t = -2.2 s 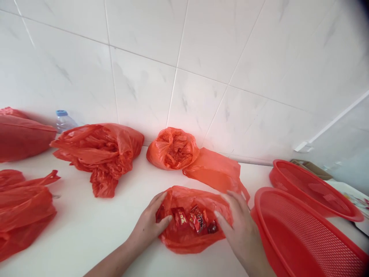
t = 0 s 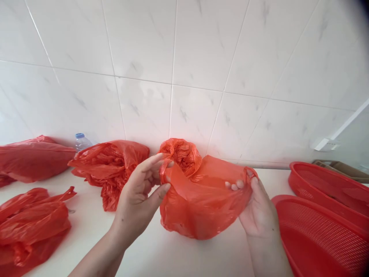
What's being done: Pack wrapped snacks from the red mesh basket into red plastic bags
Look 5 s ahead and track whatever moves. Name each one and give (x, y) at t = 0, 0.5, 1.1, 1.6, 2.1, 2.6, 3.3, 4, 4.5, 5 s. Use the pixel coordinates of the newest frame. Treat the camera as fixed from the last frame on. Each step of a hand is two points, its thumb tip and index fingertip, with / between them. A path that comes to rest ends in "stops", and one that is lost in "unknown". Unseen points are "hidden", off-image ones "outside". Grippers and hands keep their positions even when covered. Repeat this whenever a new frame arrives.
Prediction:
red plastic bag: (202, 204) (197, 206) (196, 221) (194, 227) (193, 221) (192, 218) (192, 230) (193, 231) (188, 225) (187, 242)
left hand: (168, 181)/(160, 153) (179, 228)/(173, 188) (199, 232)/(192, 203) (190, 226)/(191, 207) (182, 211)/(186, 203) (182, 208)/(184, 199) (184, 212)/(185, 200) (179, 208)/(177, 200) (181, 198)/(179, 201) (195, 217)/(192, 212)
right hand: (253, 175)/(244, 171) (216, 220)/(214, 188) (196, 222)/(198, 212) (197, 221)/(195, 212) (201, 213)/(196, 208) (202, 218)/(198, 210) (203, 212)/(199, 204) (210, 207)/(205, 202) (204, 205)/(201, 227) (188, 220)/(188, 218)

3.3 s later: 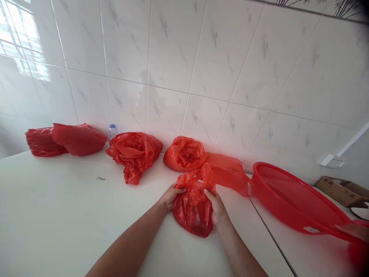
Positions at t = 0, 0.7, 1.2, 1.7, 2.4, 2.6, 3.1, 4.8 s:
red plastic bag: (194, 204) (195, 205) (191, 198) (190, 209) (192, 212) (191, 212) (195, 216) (206, 218)
left hand: (189, 189)/(190, 183) (185, 187)/(183, 182) (187, 180)/(185, 183) (198, 193)/(195, 191) (193, 185)/(196, 191) (190, 185)/(193, 189) (196, 190)/(201, 192) (200, 220)/(201, 218)
right hand: (204, 189)/(202, 186) (210, 189)/(207, 186) (206, 183)/(202, 200) (192, 193)/(191, 194) (203, 189)/(192, 191) (193, 198)/(191, 187) (197, 197)/(195, 195) (211, 191)/(210, 196)

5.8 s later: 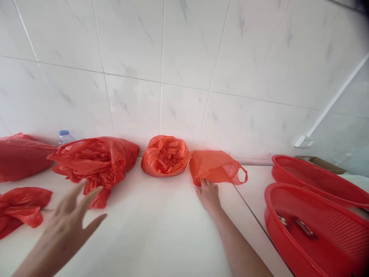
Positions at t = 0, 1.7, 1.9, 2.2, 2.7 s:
red plastic bag: (214, 168) (189, 230) (189, 243) (190, 238) (194, 233)

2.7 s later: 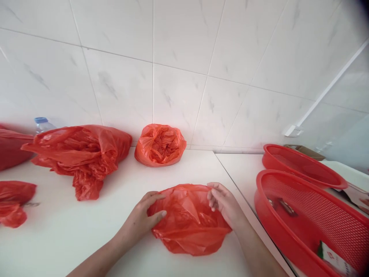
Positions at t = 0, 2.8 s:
red plastic bag: (190, 219) (193, 233)

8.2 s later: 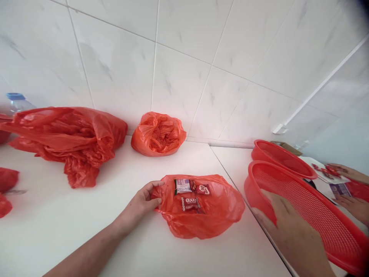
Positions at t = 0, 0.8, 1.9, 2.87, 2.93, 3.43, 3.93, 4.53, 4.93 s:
red plastic bag: (199, 207) (195, 185) (196, 194) (191, 192) (191, 192) (189, 190) (179, 198) stops
red mesh basket: (306, 215) (275, 191) stops
left hand: (166, 196)/(167, 184) (171, 134)/(168, 118) (200, 161)/(206, 147) (192, 163)/(184, 167) (191, 163)/(185, 167) (179, 200)/(173, 163) unknown
right hand: (259, 210)/(264, 193) (253, 163)/(252, 167) (195, 154)/(193, 171) (199, 164)/(188, 154) (199, 164)/(188, 154) (204, 161)/(207, 144) (180, 195)/(181, 195) (193, 189)/(181, 185) (194, 177)/(191, 184)

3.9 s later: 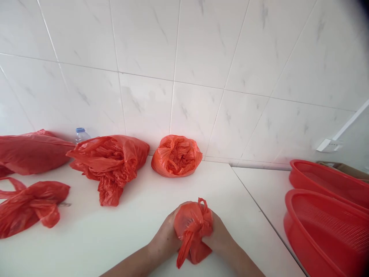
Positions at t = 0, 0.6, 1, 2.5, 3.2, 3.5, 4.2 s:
red plastic bag: (193, 231) (194, 230) (195, 232) (180, 240) (9, 253) stops
right hand: (196, 226)/(197, 226) (208, 221)/(196, 214) (210, 206)/(207, 213) (200, 231)/(197, 209) (203, 211)/(202, 213) (204, 213)/(202, 215) (201, 215)/(200, 215)

